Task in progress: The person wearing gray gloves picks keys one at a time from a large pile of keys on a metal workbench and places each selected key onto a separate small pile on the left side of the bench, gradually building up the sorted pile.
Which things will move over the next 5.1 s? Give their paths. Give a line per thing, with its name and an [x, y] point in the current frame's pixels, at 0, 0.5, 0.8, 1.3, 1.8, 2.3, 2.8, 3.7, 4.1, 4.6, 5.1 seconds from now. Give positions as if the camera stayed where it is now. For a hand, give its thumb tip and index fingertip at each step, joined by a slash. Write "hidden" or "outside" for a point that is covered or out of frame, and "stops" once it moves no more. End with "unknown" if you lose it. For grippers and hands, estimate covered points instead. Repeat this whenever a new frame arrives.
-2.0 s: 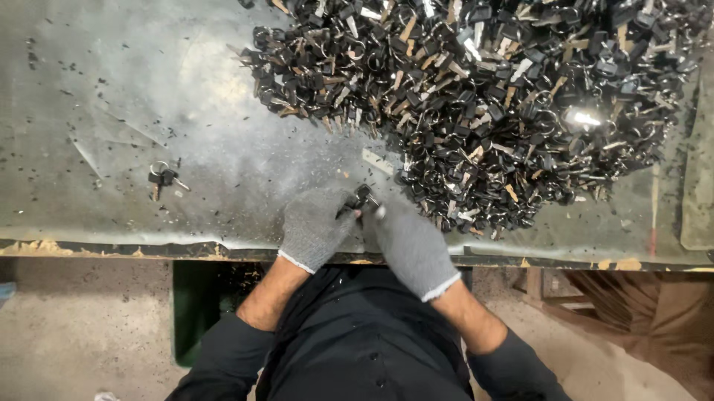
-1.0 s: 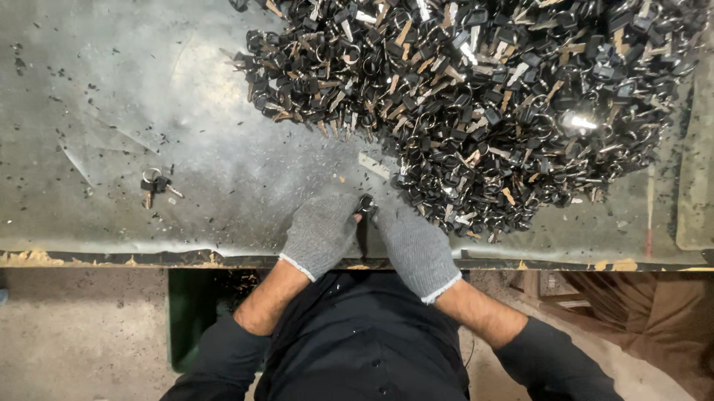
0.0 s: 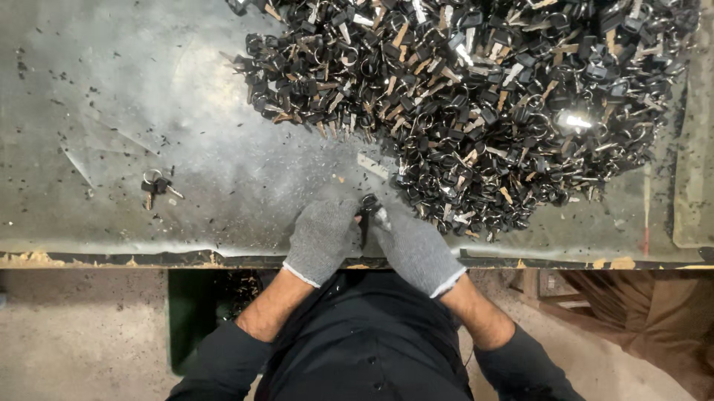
bunch of black-headed keys: [367, 206] [356, 224] [348, 230] [346, 234] [359, 231] [366, 209] [361, 196] [350, 197] [349, 193] [350, 196] [126, 150]
small metal trimming blade: [382, 217] [369, 218] [365, 224] [365, 227] [366, 230] [367, 221] [369, 211] hidden hidden [365, 209] [366, 220]
left hand: [354, 222]/[355, 205] [348, 228]/[353, 215] [347, 232]/[349, 217] [342, 230]/[347, 207] [347, 233]/[345, 226] [350, 227]/[344, 230] [353, 220]/[345, 216] [340, 219]/[338, 214] [340, 221]/[338, 215] [339, 211]/[342, 193] [360, 140]/[346, 123]
right hand: [376, 230]/[387, 215] [375, 229]/[384, 216] [364, 236]/[375, 226] [372, 241]/[376, 224] [371, 239]/[384, 229] [367, 232]/[379, 230] [374, 225]/[388, 215] [378, 227]/[377, 213] [377, 223]/[380, 215] [372, 214]/[382, 210] [362, 216]/[374, 209]

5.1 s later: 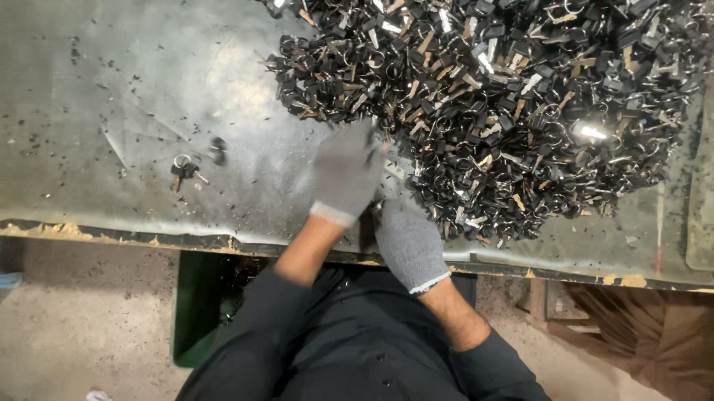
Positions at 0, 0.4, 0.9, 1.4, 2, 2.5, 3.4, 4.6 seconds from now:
small metal trimming blade: [382, 224] [381, 233] [384, 208] [379, 207] [381, 202] [374, 211] [384, 210] [385, 228]
left hand: [384, 144]/[372, 127] [387, 196]/[386, 184] [364, 212]/[364, 199] [364, 211]/[369, 197] [363, 209]/[371, 193] [358, 213]/[371, 193] [369, 218]/[362, 215] [371, 216]/[363, 194]
right hand: [379, 220]/[391, 214] [387, 247]/[395, 227] [376, 220]/[390, 214] [393, 220]/[400, 208] [384, 210]/[392, 196] [376, 222]/[383, 206] [382, 220]/[397, 209] [385, 234]/[396, 219]

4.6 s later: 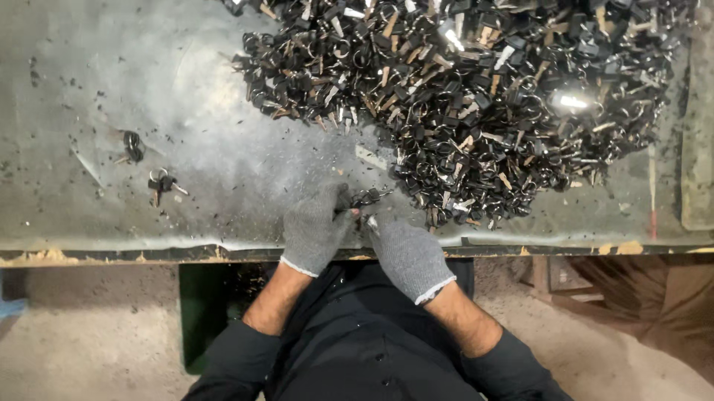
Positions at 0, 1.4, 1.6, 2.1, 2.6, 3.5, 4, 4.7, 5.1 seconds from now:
bunch of black-headed keys: [359, 199] [363, 192] [366, 189] [364, 192] [366, 192] [372, 187] [370, 188] [370, 200] [367, 193]
small metal trimming blade: [371, 223] hidden hidden [380, 201] [378, 202] [377, 199] [383, 196] [381, 210] [372, 204]
left hand: [355, 213]/[345, 192] [357, 205]/[354, 200] [353, 205]/[354, 199] [358, 210]/[357, 198] [358, 207]/[356, 199] [358, 207]/[360, 191] [357, 210]/[354, 180] [360, 212]/[352, 204] [357, 214]/[354, 211]
right hand: [372, 230]/[382, 213] [387, 212]/[390, 196] [392, 213]/[393, 201] [381, 215]/[393, 205] [382, 211]/[391, 208] [378, 208]/[385, 198] [382, 214]/[389, 202] [381, 221]/[388, 206] [371, 221]/[378, 211]

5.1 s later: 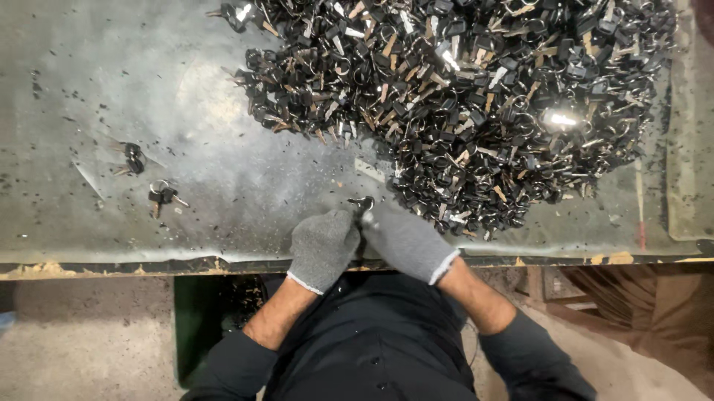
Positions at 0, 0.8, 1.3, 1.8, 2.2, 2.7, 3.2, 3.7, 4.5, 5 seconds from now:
bunch of black-headed keys: [363, 205] [370, 211] [365, 203] [365, 203] [371, 210] [368, 217] [371, 217] [369, 214] [166, 182] [166, 182]
bunch of black-headed keys: hidden hidden hidden hidden hidden hidden hidden hidden [398, 196] [366, 202]
small metal trimming blade: [367, 216] [383, 216] [386, 204] [373, 220] [372, 220] [376, 230] [377, 231] [373, 220] [374, 239] [372, 229]
left hand: [353, 226]/[350, 223] [355, 226]/[347, 225] [354, 226]/[348, 217] [354, 229]/[354, 215] [354, 227]/[354, 212] [357, 225]/[350, 220] [354, 230]/[348, 231] [354, 232]/[350, 234] [400, 194]/[400, 187] [354, 215]/[350, 194]
right hand: [367, 232]/[374, 223] [379, 229]/[390, 214] [369, 216]/[387, 192] [373, 232]/[386, 217] [376, 232]/[384, 219] [378, 242]/[390, 230] [380, 241]/[391, 232] [371, 234]/[384, 227] [380, 254]/[393, 237] [370, 244]/[384, 209]

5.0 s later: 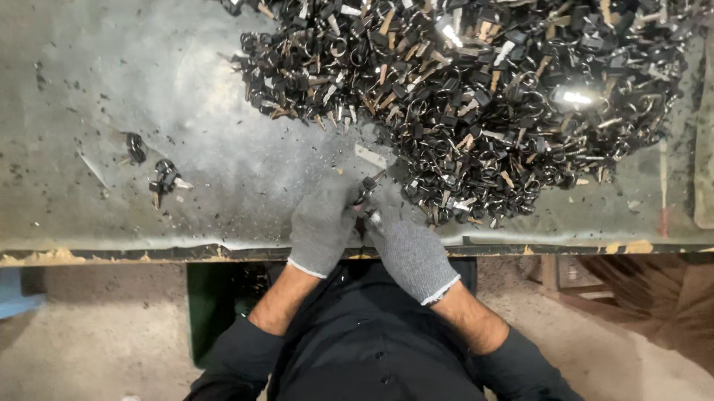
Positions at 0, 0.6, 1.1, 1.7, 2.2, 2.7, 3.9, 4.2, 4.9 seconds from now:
small metal trimming blade: [375, 217] hidden hidden hidden [378, 193] [378, 192] [365, 228] [385, 206] [373, 208]
left hand: [355, 203]/[350, 181] [354, 208]/[358, 188] [356, 210]/[357, 195] [345, 206]/[351, 179] [351, 207]/[349, 183] [350, 208]/[355, 188] [356, 200]/[349, 189] [360, 207]/[361, 187] [357, 216]/[357, 197]
right hand: [373, 232]/[387, 196] [382, 217]/[383, 207] [379, 209]/[388, 204] [379, 211]/[383, 190] [373, 207]/[386, 193] [373, 210]/[385, 197] [367, 241]/[375, 215] [381, 218]/[398, 209] [384, 213]/[395, 197]

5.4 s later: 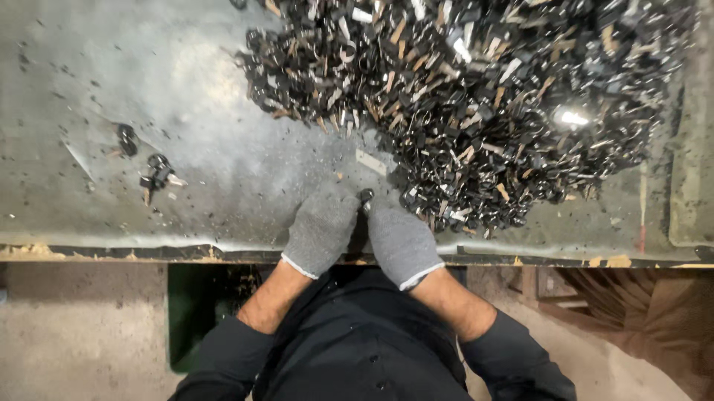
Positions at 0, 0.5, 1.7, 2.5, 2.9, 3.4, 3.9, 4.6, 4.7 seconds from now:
bunch of black-headed keys: [365, 197] [353, 195] [362, 207] [310, 186] [170, 144] stops
bunch of black-headed keys: hidden hidden hidden hidden [359, 123] [365, 195] [364, 205] [368, 200] [370, 200]
small metal trimming blade: [367, 207] [373, 209] [376, 219] [377, 215] [373, 215] [361, 232] [374, 211] stops
left hand: [349, 213]/[351, 201] [351, 217]/[354, 200] [354, 218]/[346, 205] [329, 199]/[319, 211] [359, 117]/[355, 113] [365, 206]/[364, 190] [354, 216]/[355, 204] stops
right hand: [375, 220]/[381, 212] [378, 215]/[390, 198] [375, 229]/[382, 212] [373, 226]/[385, 195] [365, 225]/[381, 207] [370, 243]/[375, 218] [369, 228]/[380, 214] [375, 224]/[383, 212] [376, 218]/[387, 204]

